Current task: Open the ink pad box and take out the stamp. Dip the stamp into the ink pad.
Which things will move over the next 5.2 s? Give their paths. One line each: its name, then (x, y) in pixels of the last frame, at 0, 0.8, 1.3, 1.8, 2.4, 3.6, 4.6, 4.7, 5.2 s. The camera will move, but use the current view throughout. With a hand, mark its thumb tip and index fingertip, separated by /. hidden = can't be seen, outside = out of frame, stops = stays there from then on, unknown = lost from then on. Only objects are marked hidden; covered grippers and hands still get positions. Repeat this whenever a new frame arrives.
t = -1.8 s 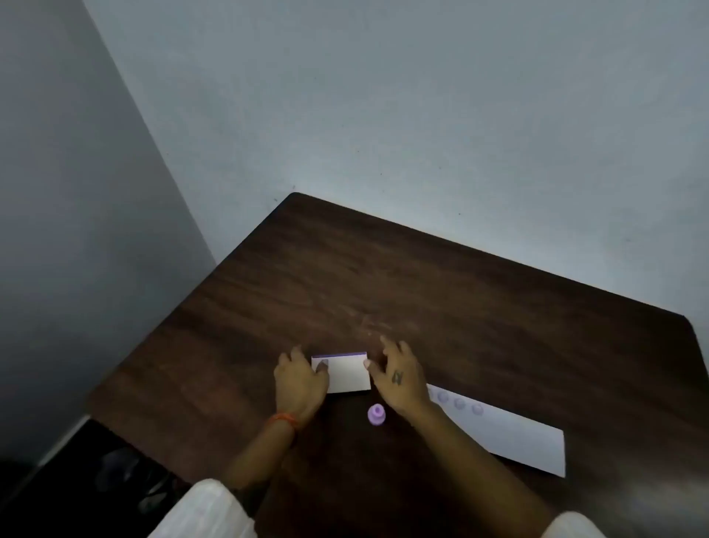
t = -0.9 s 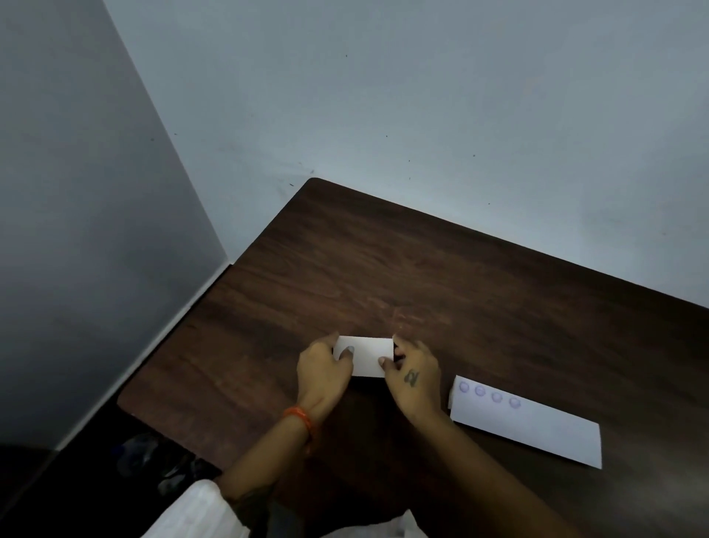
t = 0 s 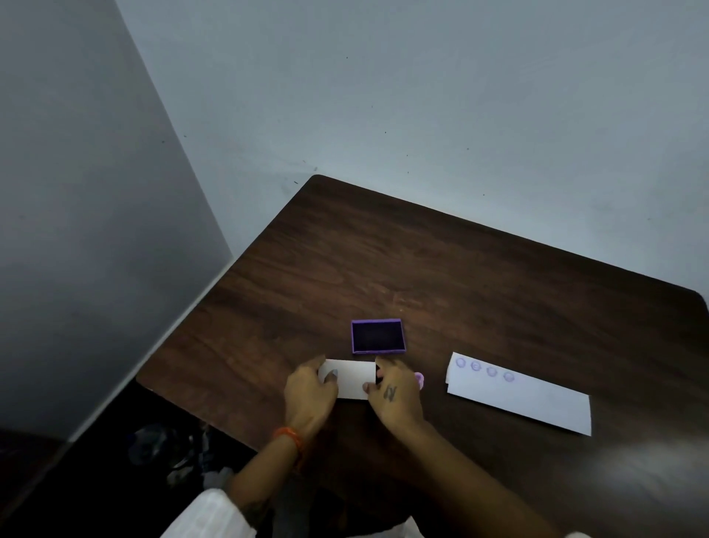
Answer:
small purple stamp: (418, 380) (417, 380) (426, 368) (428, 361) (436, 366) (434, 337) (388, 337) (389, 334) (390, 329)
round purple stamp cap: (417, 385) (417, 375) (418, 369) (420, 361) (425, 367) (420, 390) stops
left hand: (334, 369)/(320, 353) (414, 381)/(413, 356) (427, 379)/(423, 359) (427, 371)/(426, 354) (430, 378)/(431, 359) (371, 351)/(353, 310) (373, 352)/(361, 315) stops
right hand: (364, 381)/(372, 359) (414, 372)/(410, 370) (428, 366)/(424, 361) (431, 355)/(428, 347) (441, 364)/(433, 356) (436, 340)/(428, 329) (393, 340)/(381, 325) (394, 332)/(386, 330) (395, 324)/(387, 319)

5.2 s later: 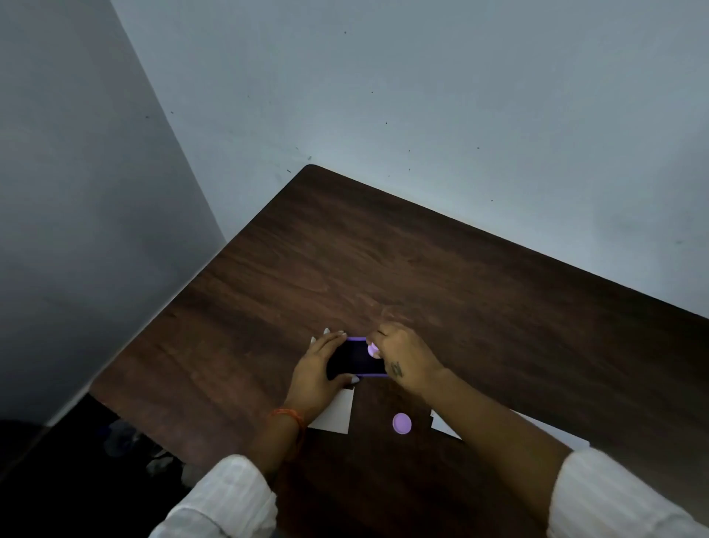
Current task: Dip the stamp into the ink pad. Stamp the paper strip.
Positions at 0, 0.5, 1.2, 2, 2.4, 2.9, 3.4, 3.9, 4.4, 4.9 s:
small purple stamp: (374, 349) (375, 351) (371, 354) (362, 362) (355, 354) (354, 355) (372, 327) (475, 371) (569, 417) (536, 419)
left hand: (355, 374)/(344, 331) (356, 376)/(344, 330) (353, 374)/(343, 330) (356, 375)/(343, 330) (354, 375)/(343, 331) (354, 375)/(343, 331) (354, 373)/(343, 328) (381, 379)/(372, 331) (472, 424)/(474, 376) (481, 425)/(486, 386)
right hand: (380, 344)/(373, 337) (385, 346)/(384, 351) (376, 354)/(368, 340) (366, 355)/(356, 343) (361, 352)/(353, 341) (354, 352)/(348, 335) (368, 334)/(367, 324) (476, 382)/(467, 369) (561, 420)/(559, 407) (536, 415)/(531, 407)

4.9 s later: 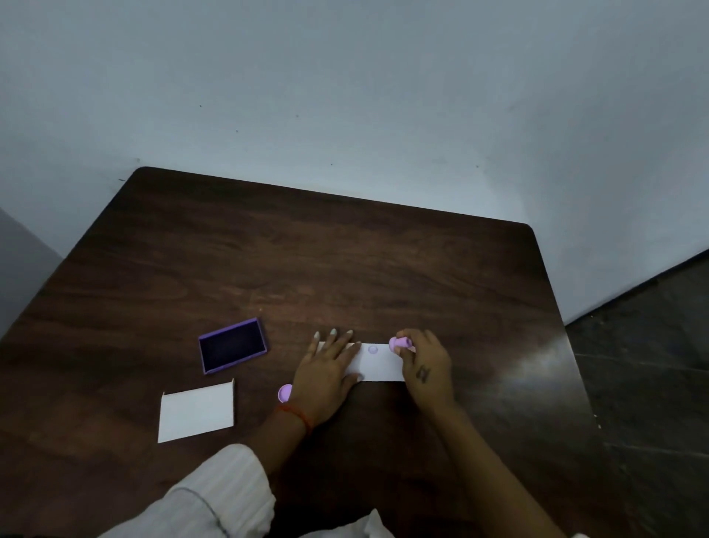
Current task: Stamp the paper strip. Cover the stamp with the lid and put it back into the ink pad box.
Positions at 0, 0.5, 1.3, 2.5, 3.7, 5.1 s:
small purple stamp: (400, 345) (391, 350) (388, 351) (415, 351) (333, 374) (312, 367)
round purple stamp cap: (286, 394) (286, 394) (286, 394) hidden (306, 380) (302, 370)
left hand: (360, 368)/(359, 333) (360, 372)/(358, 333) (359, 364)/(359, 332) (335, 367)/(323, 327) (312, 385)/(311, 354) (309, 380)/(302, 360)
right hand: (399, 341)/(395, 337) (392, 353)/(388, 338) (386, 359)/(384, 337) (415, 353)/(408, 348) (327, 379)/(326, 364) (313, 367)/(308, 364)

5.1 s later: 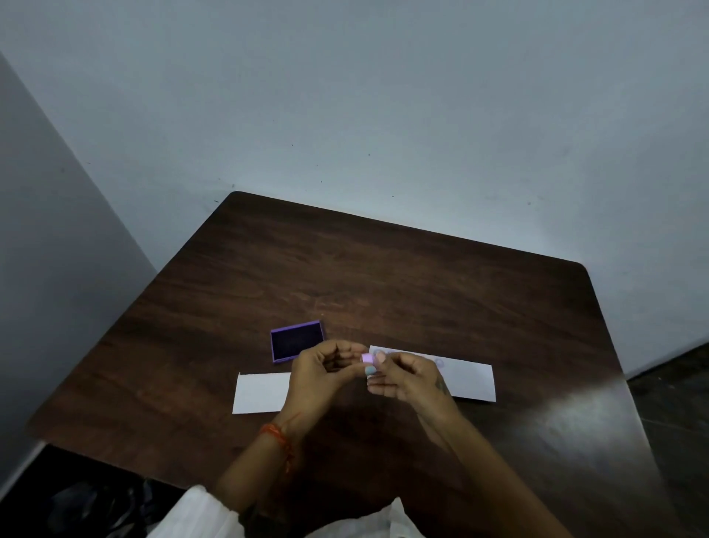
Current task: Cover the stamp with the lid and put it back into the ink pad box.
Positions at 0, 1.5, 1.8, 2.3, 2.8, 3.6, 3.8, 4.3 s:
white ink pad lid: (265, 393) (265, 393) (265, 393) (265, 393) (265, 392) (292, 336) (298, 342) (300, 351)
small purple stamp: (372, 358) (355, 354) (341, 368) (340, 369) (338, 370) hidden hidden hidden
round purple stamp cap: (364, 358) (344, 357) (336, 371) (337, 373) (337, 375) hidden hidden hidden
left hand: (370, 368)/(367, 349) (345, 372)/(335, 341) (314, 379)/(303, 354) (280, 364)/(268, 345) (250, 390)/(227, 377) (275, 341)/(260, 331) (285, 344)/(267, 335) (282, 357)/(270, 345)
right hand: (374, 358)/(368, 357) (343, 356)/(347, 348) (336, 362)/(333, 372) (302, 341)/(316, 316) (279, 387)/(294, 362) (305, 335)/(320, 307) (312, 340)/(324, 315) (317, 350)/(325, 325)

